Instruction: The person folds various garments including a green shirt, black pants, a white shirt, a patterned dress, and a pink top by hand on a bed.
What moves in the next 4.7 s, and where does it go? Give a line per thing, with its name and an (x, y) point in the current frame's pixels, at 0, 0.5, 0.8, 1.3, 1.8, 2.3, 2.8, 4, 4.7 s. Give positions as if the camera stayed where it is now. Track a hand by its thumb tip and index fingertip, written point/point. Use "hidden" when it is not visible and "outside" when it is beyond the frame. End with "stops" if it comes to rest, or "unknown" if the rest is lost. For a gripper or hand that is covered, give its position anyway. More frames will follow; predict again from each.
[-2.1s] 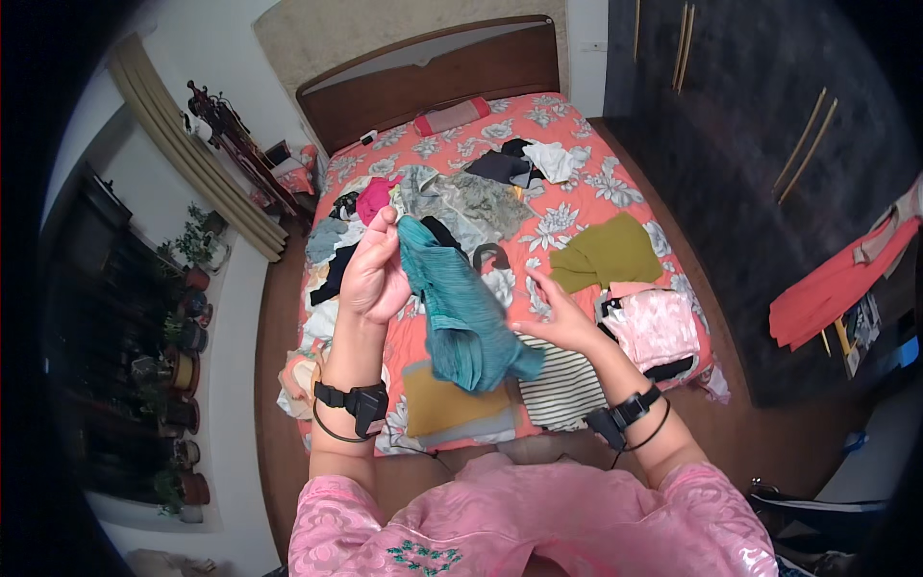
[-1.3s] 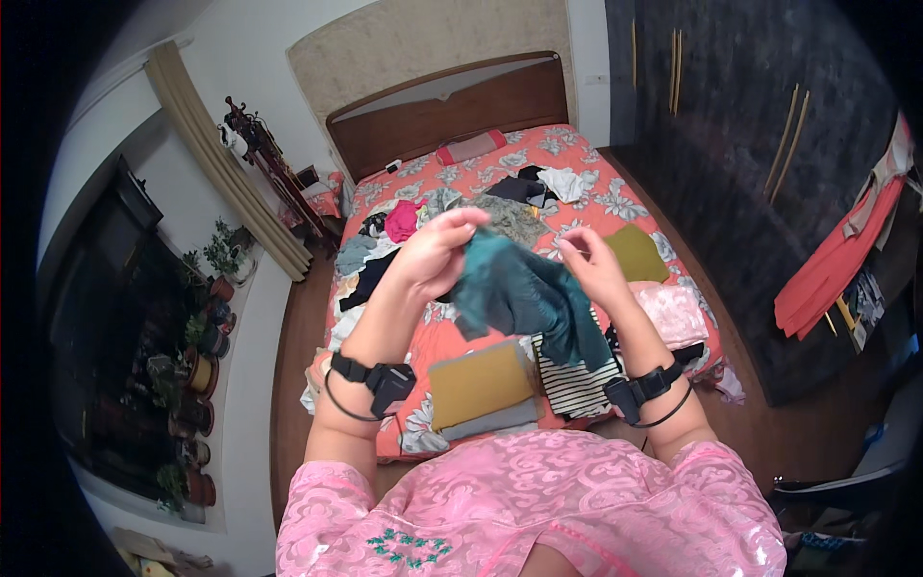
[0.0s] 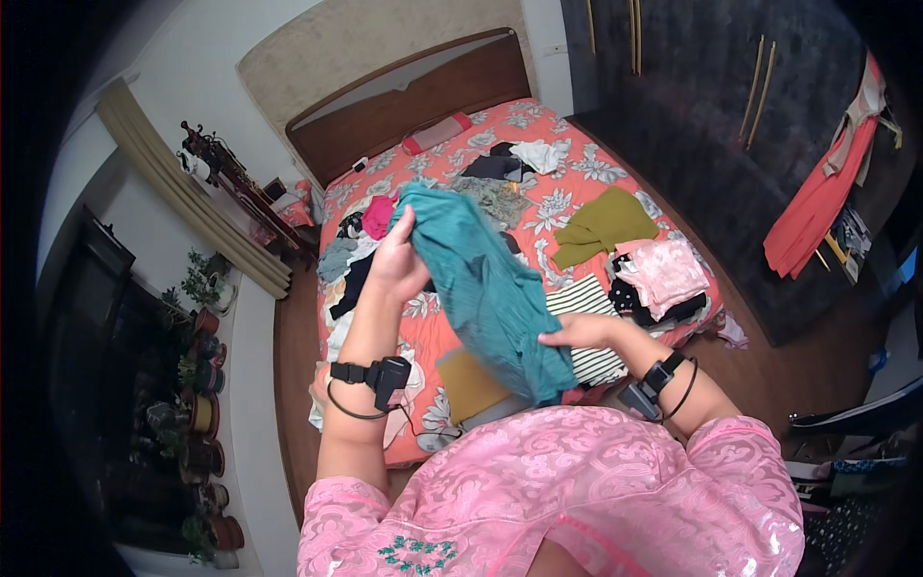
teal green shirt: (486, 293) (472, 289) (487, 336) (495, 360) (499, 374) (495, 288) (513, 342) (532, 360) (513, 357)
left hand: (406, 207)/(445, 207) (377, 261)/(397, 266) (384, 313)/(391, 314) (388, 343)/(397, 349) (367, 353)/(371, 361) (377, 321)/(378, 317) (396, 356)/(402, 359) (481, 409)/(467, 387) (487, 343)/(494, 332)
right hand: (540, 345)/(532, 347) (570, 259)/(528, 272) (551, 258)/(536, 271) (558, 346)/(548, 351) (582, 293)/(585, 306) (594, 218)/(595, 232) (597, 261)/(593, 270) (605, 367)/(607, 365) (544, 381)/(547, 369)

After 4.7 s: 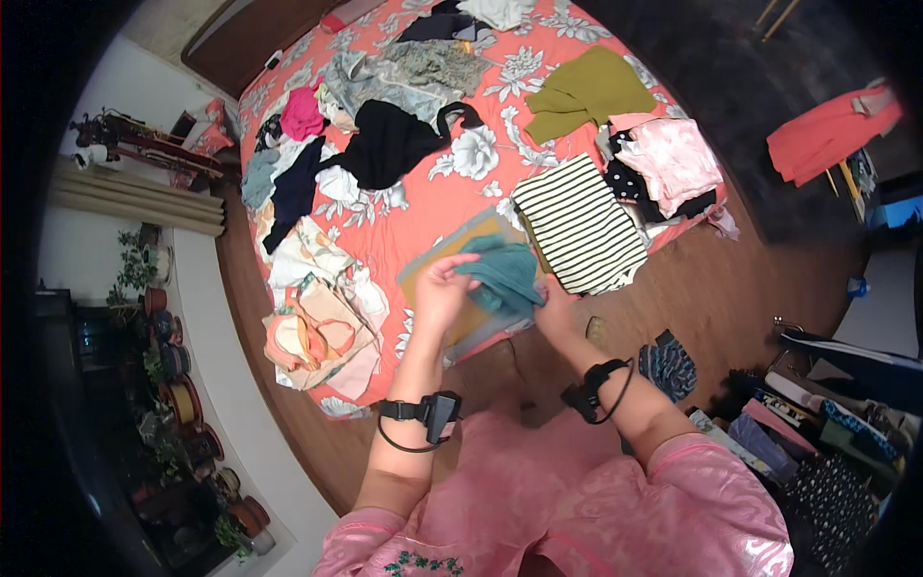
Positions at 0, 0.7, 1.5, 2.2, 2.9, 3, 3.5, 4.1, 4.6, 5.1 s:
teal green shirt: (499, 274) (599, 269) (717, 123) (673, 160) stops
black pants: (387, 144) (387, 144) (387, 144) (387, 144) (387, 144) (387, 144) (387, 144) (355, 126) (196, 81) (401, 179)
left hand: (469, 275)/(476, 258) (530, 209)/(534, 207) (665, 91)/(672, 85) (503, 223)/(499, 224) (409, 225)/(415, 228) (406, 220)/(404, 219) (406, 196)/(401, 193) (317, 131)/(316, 121) unknown
right hand: (541, 301)/(544, 286) (700, 280)/(685, 271) (750, 186)/(753, 172) (673, 220)/(670, 217) (612, 260)/(613, 258) (616, 264)/(617, 262) (617, 289)/(623, 284) (610, 234)/(614, 226) outside unknown

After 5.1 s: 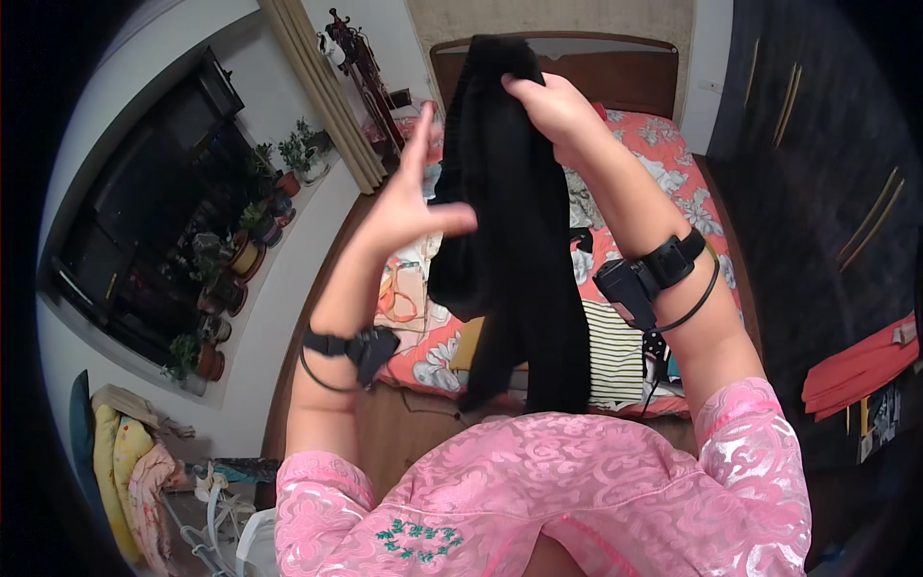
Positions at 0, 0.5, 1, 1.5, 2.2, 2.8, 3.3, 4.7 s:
black pants: (512, 216) (538, 180) (512, 136) (487, 172) (481, 195) (461, 194) (446, 172) (386, 193)
left hand: (474, 209)/(430, 111) (399, 140)/(401, 130) (371, 50)/(384, 50) (331, 65)/(348, 65) (344, 103)/(367, 108) (408, 83)/(436, 89) (374, 87)/(382, 71) (280, 124)/(288, 113)
right hand: (505, 82)/(496, 93) (614, 38)/(605, 49) (634, 37)/(631, 37) (579, 30)/(592, 40) (575, 59)/(564, 80) (428, 88)/(432, 88) (521, 211)/(533, 226) (473, 227)/(476, 220)

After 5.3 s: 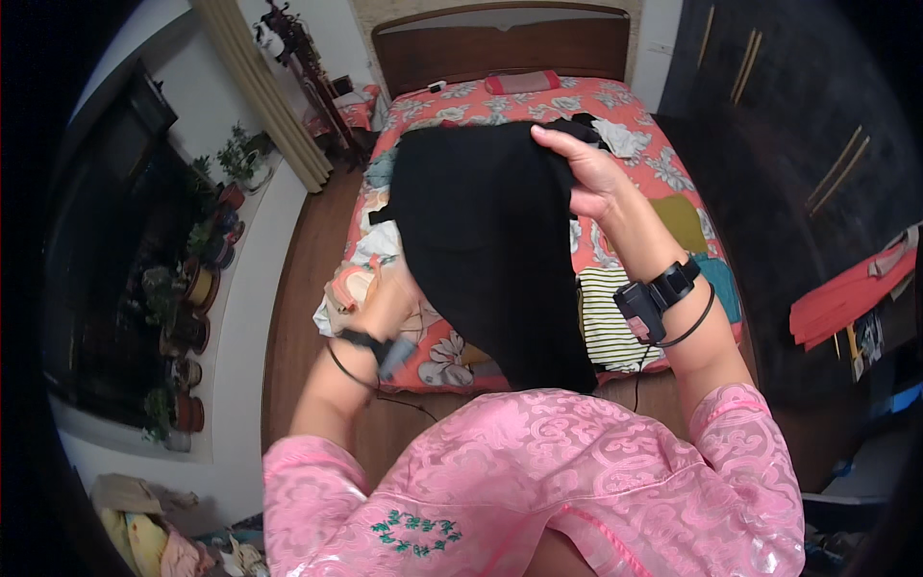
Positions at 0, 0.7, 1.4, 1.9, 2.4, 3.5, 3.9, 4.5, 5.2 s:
black pants: (490, 231) (514, 227) (526, 224) (530, 299) (516, 294) (510, 307) (510, 292) (516, 324) (550, 322)
left hand: (405, 217)/(450, 213) (468, 160)/(496, 173) (471, 167)/(465, 174) (467, 281)/(463, 288) (462, 250)/(464, 245) (481, 306)/(480, 301) (508, 307)/(521, 307) (489, 312)/(478, 304) (534, 302)/(539, 286)
right hand: (538, 131)/(516, 140) (583, 185)/(559, 193) (576, 142)/(580, 157) (585, 269)/(596, 251) (551, 231)/(550, 231) (525, 284)/(525, 277) (518, 257)/(517, 255) (520, 345)/(520, 338) (561, 329)/(558, 315)

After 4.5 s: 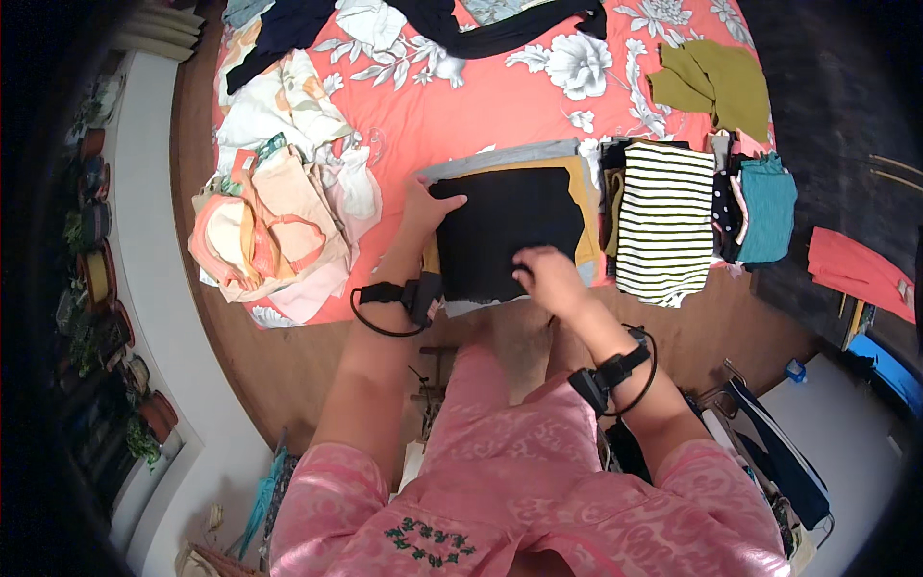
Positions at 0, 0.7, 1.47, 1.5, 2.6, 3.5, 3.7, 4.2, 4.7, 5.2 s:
black pants: (508, 228) (603, 309) (675, 228) (675, 228) (675, 228) (675, 228) (675, 228) hidden hidden hidden
black leggings: (473, 39) (473, 39) (473, 39) (473, 39) (473, 39) (565, 158) (702, 166) (758, 342) (760, 444) (736, 343)
left hand: (457, 197)/(436, 178) (579, 278)/(591, 239) (536, 232)/(523, 224) (534, 222)/(520, 214) (452, 29)/(458, 26) (631, 259)/(704, 193) (797, 501)/(850, 416) (739, 550)/(764, 492) outside/(832, 552) unknown
right hand: (521, 278)/(520, 262) (612, 306)/(607, 272) (643, 236)/(665, 193) (640, 233)/(661, 193) (711, 234)/(725, 226) (689, 394)/(674, 356) (784, 386)/(780, 338) (863, 470)/(872, 454) unknown

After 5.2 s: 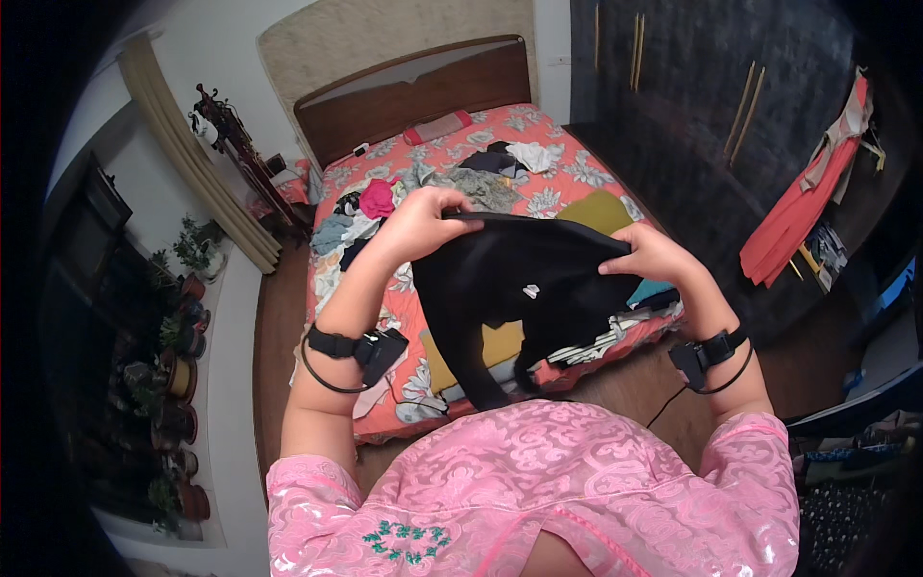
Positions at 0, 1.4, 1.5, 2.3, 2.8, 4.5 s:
black leggings: (512, 281) (572, 248) (573, 248) (598, 266) (596, 294) (618, 218)
left hand: (470, 224)/(466, 216) (532, 323)/(542, 311) (530, 320)/(543, 307) (593, 346)/(601, 349) (503, 253)/(524, 255) (497, 246)/(509, 235)
right hand: (605, 271)/(609, 261) (578, 153)/(562, 164) (582, 151)/(566, 162) (645, 181)/(625, 183) (693, 217)/(666, 219) (663, 65)/(640, 46)

